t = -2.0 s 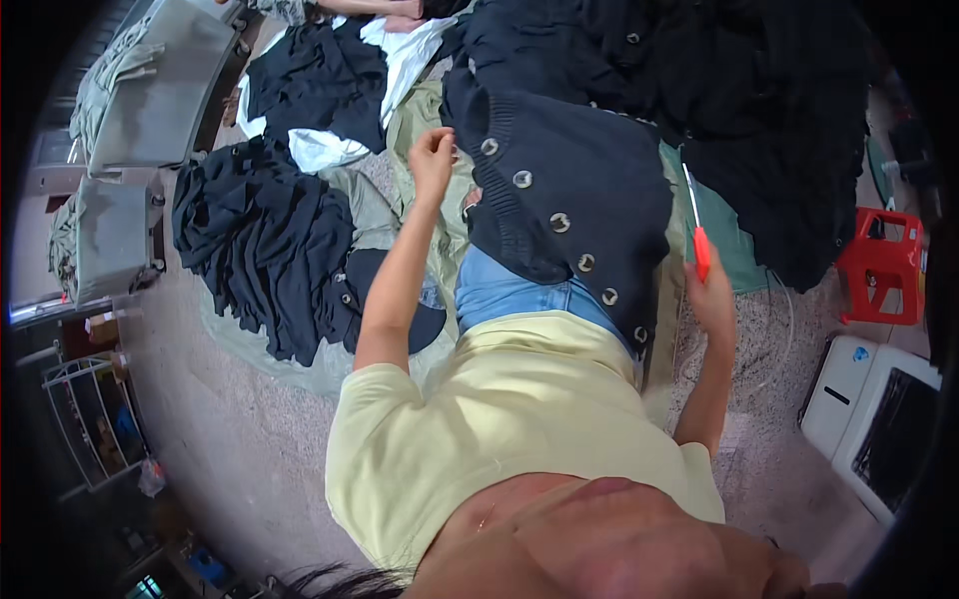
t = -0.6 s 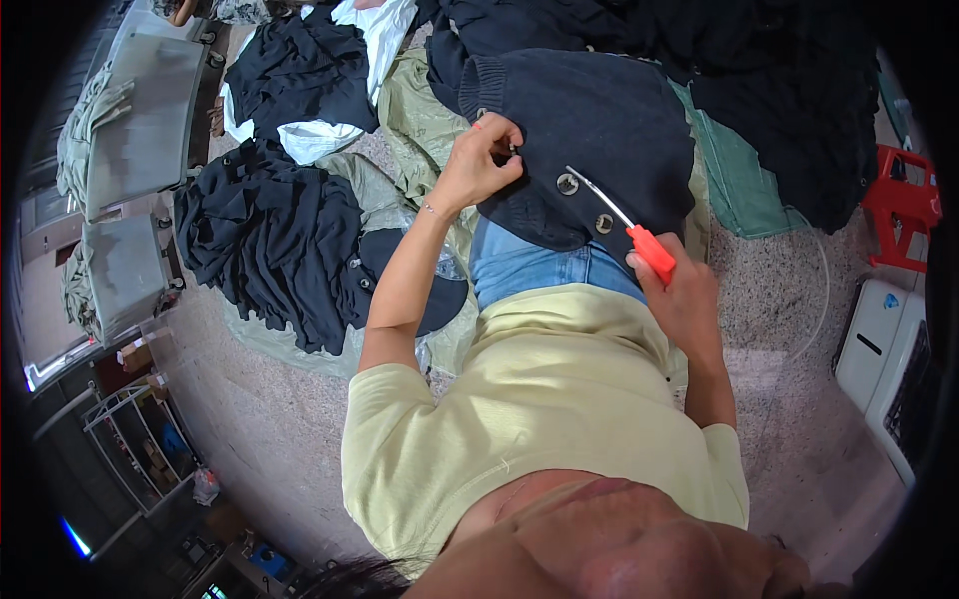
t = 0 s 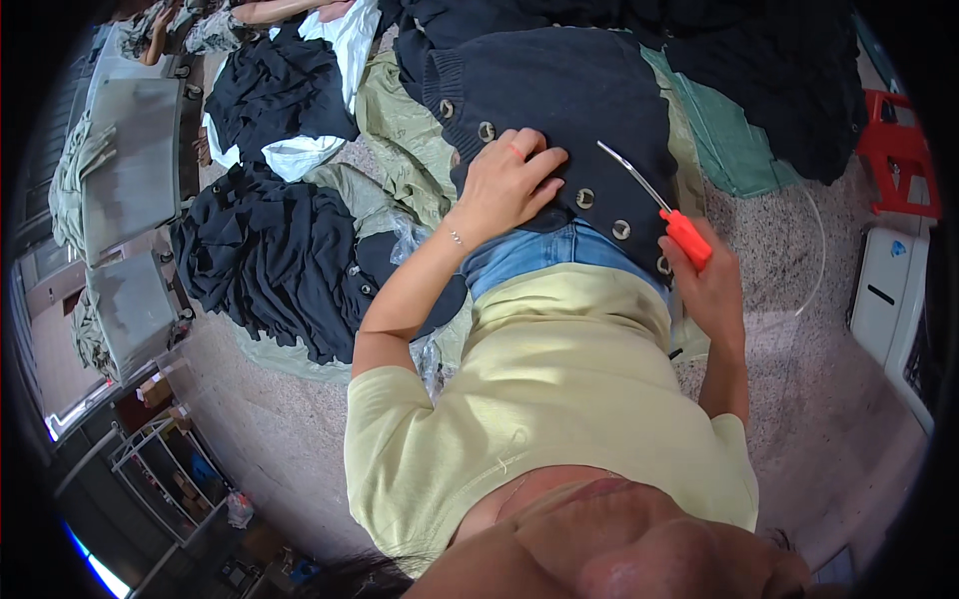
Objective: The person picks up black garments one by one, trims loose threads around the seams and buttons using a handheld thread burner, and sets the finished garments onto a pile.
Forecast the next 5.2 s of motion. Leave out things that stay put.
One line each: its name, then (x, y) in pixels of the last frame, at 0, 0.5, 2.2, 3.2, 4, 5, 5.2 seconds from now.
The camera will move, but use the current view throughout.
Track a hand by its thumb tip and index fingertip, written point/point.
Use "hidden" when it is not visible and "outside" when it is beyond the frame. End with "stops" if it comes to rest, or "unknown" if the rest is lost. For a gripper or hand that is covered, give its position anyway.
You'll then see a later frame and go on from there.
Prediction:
red-handled tool with metal nozzle: (676, 225) (634, 249) (702, 299) (728, 324) (763, 262) (695, 139) (695, 143)
left hand: (545, 176)/(554, 158) (527, 173)/(527, 153) (602, 231)/(607, 212) (637, 263)/(650, 251) (544, 148)/(587, 62) outside outside
right hand: (659, 240)/(672, 228) (631, 268)/(648, 261) (692, 315)/(703, 310) (721, 342)/(729, 336) (745, 264)/(746, 251) (676, 142)/(685, 137) (681, 147)/(693, 137)

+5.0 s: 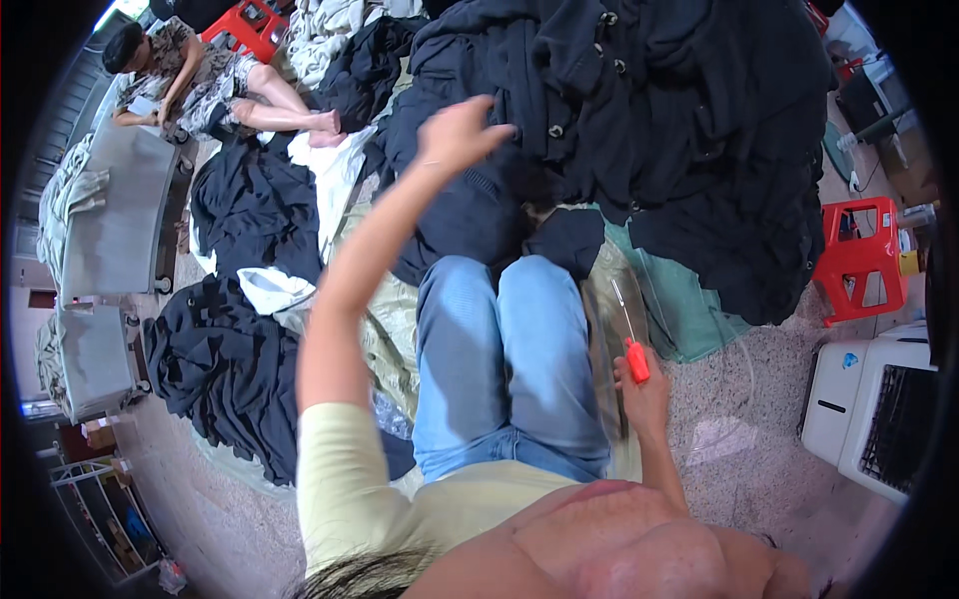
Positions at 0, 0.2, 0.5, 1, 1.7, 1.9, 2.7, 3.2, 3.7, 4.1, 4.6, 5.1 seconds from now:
red-handled tool with metal nozzle: (635, 352) (635, 354) (694, 323) (253, 158) (106, 369) (111, 395) (64, 420) (882, 235) (700, 382) (619, 336) (690, 302) (517, 395)
black buttoned cardigan: (524, 112) (539, 88) (546, 73) (305, 318) (291, 332) (280, 337) (383, 287) (332, 378) (489, 355) (505, 339) (477, 329) (485, 312)
left hand: (498, 132)/(475, 97) (572, 65)/(539, 41) outside (222, 168)/(221, 140) (340, 311)/(315, 325) (318, 301)/(298, 307) (402, 286)/(374, 263) (137, 247)/(131, 235) (552, 454)/(553, 432) (418, 376)/(431, 384) (317, 307)/(322, 294) (319, 330)/(331, 321)
right hand: (616, 359)/(626, 347) (621, 361)/(635, 346) (670, 326)/(686, 304) (225, 223)/(182, 122) (138, 389)/(87, 311) (129, 401)/(87, 351) (116, 370)/(84, 334) (822, 246)/(840, 177) (673, 391)/(690, 377) (585, 358)/(612, 331) (654, 318)/(682, 296) (530, 404)/(527, 369)

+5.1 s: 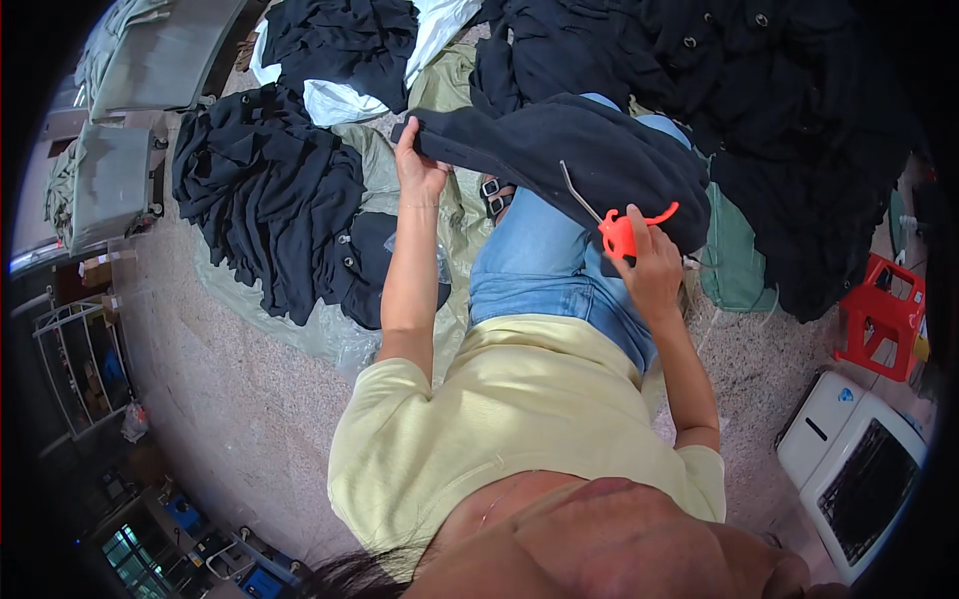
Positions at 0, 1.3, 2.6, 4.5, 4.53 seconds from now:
red-handled tool with metal nozzle: (613, 234) (679, 258) (624, 245) (647, 319) (646, 319)
black buttoned cardigan: (584, 162) (606, 167) (608, 163) (609, 182) (608, 182)
left hand: (408, 123)/(423, 119) (493, 110)/(484, 100) (488, 106)/(508, 118) (507, 159)/(521, 160) (507, 158)/(521, 159)
right hand: (616, 252)/(638, 206) (669, 272)/(685, 250) (619, 260)/(635, 255) (644, 333)/(660, 331) (644, 335)/(660, 333)

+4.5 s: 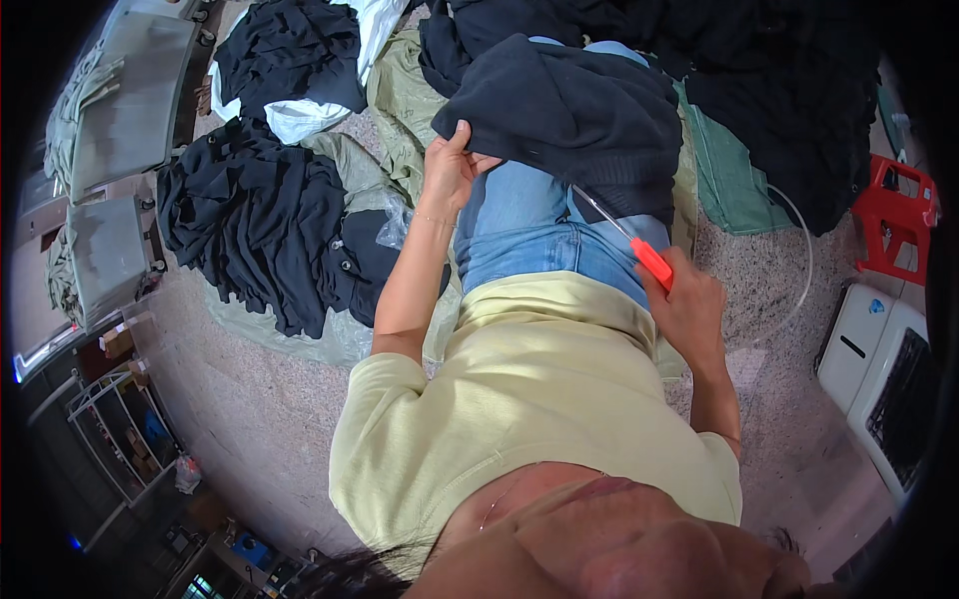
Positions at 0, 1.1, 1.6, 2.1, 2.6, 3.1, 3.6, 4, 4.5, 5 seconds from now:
red-handled tool with metal nozzle: (643, 252) (753, 250) (779, 199) (863, 245) (700, 190) (658, 206) (790, 133) (684, 134) (585, 126) (648, 126)
black buttoned cardigan: (574, 120) (582, 116) (716, 86) (798, 103) (572, 119) (561, 114) (588, 120) (585, 106) (584, 95) (583, 104)
left hand: (463, 120)/(480, 118) (635, 152)/(651, 147) unknown
right hand: (643, 269)/(661, 265) (737, 247)/(749, 240) (754, 189)/(778, 181) (849, 234)/(867, 227) (683, 203)/(696, 180) (645, 209)/(671, 171) (777, 135)/(788, 114) (669, 150)/(679, 129) (589, 142)/(624, 135) (639, 144)/(668, 145)

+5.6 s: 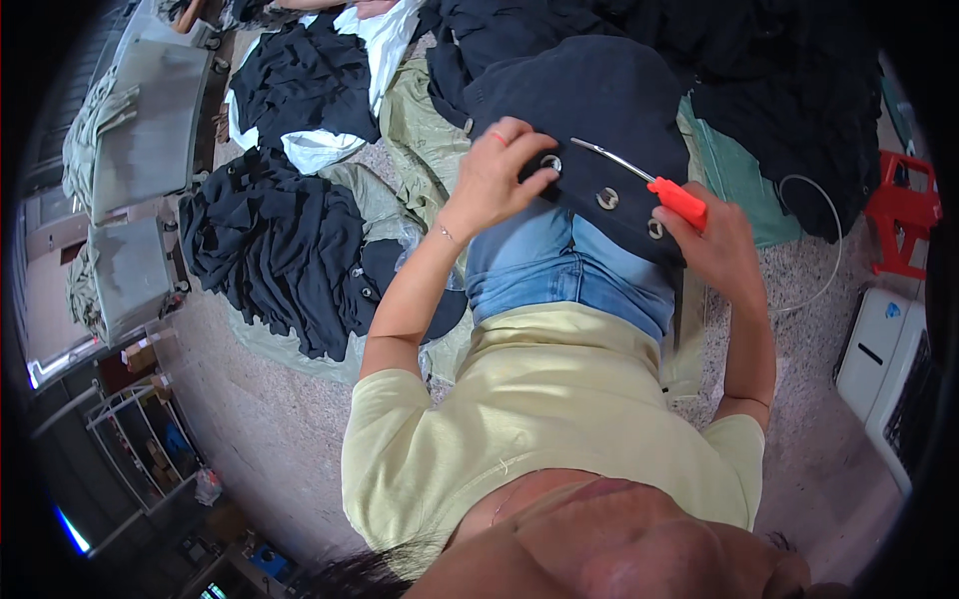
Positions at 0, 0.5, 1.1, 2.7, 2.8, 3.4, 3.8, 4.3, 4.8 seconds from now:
red-handled tool with metal nozzle: (667, 193) (665, 226) (696, 263) (738, 317) (735, 317) (748, 282) (752, 237) (707, 193) (695, 227)
black buttoned cardigan: (584, 127) (577, 122) (566, 125) (548, 121) (547, 121) (578, 143) (616, 159) (252, 63) (302, 81)
left hand: (546, 173)/(546, 146) (540, 176)/(540, 160) (586, 207)/(582, 190) (655, 260)/(669, 242) (654, 260)/(668, 243) (579, 149)/(610, 56) (523, 144)/(568, 111) (346, 50)/(335, 29) (539, 20)/(534, 21)
right hand: (656, 211)/(680, 211) (661, 245)/(683, 243) (686, 279)/(700, 277) (726, 330)/(731, 319) (725, 332)/(730, 321) (736, 292)/(734, 282) (737, 241)/(735, 241) (692, 198)/(699, 187) (683, 219)/(699, 206)

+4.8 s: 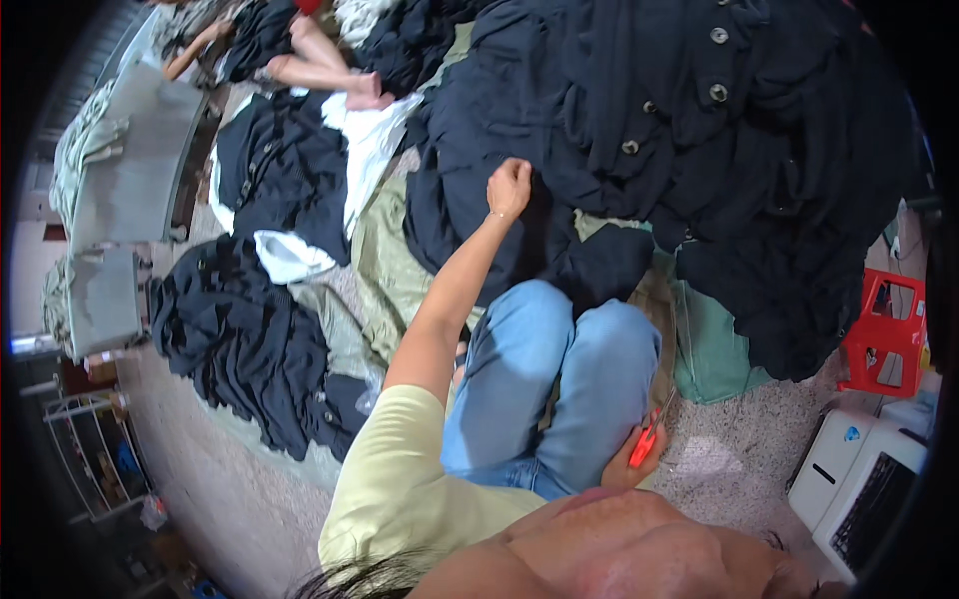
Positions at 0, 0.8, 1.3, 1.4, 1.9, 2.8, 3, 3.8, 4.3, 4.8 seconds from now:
red-handled tool with metal nozzle: (646, 439) (631, 417) (637, 422) (634, 420) (668, 390) (655, 378) (647, 351) (633, 300) (583, 186) (463, 167)
black buttoned cardigan: (532, 127) (557, 137) (558, 101) (555, 103) (578, 186) (366, 420) (493, 373) (500, 320) (478, 277) (249, 318)
left hand: (528, 168)/(523, 166) (507, 245)/(511, 228) (579, 135)/(547, 92) (589, 137)/(570, 103) (585, 308)/(572, 268) (201, 361)/(209, 318) (406, 355)/(374, 325) (489, 369)/(476, 346) (363, 249)/(365, 231) unknown
right hand: (636, 429)/(655, 417) (622, 415)/(638, 399) (628, 415)/(644, 401) (628, 415)/(643, 401) (648, 388)/(662, 371) (613, 386)/(640, 364) (633, 375)/(653, 346) (608, 329)/(642, 283) (597, 222)/(606, 192) (182, 18)/outside

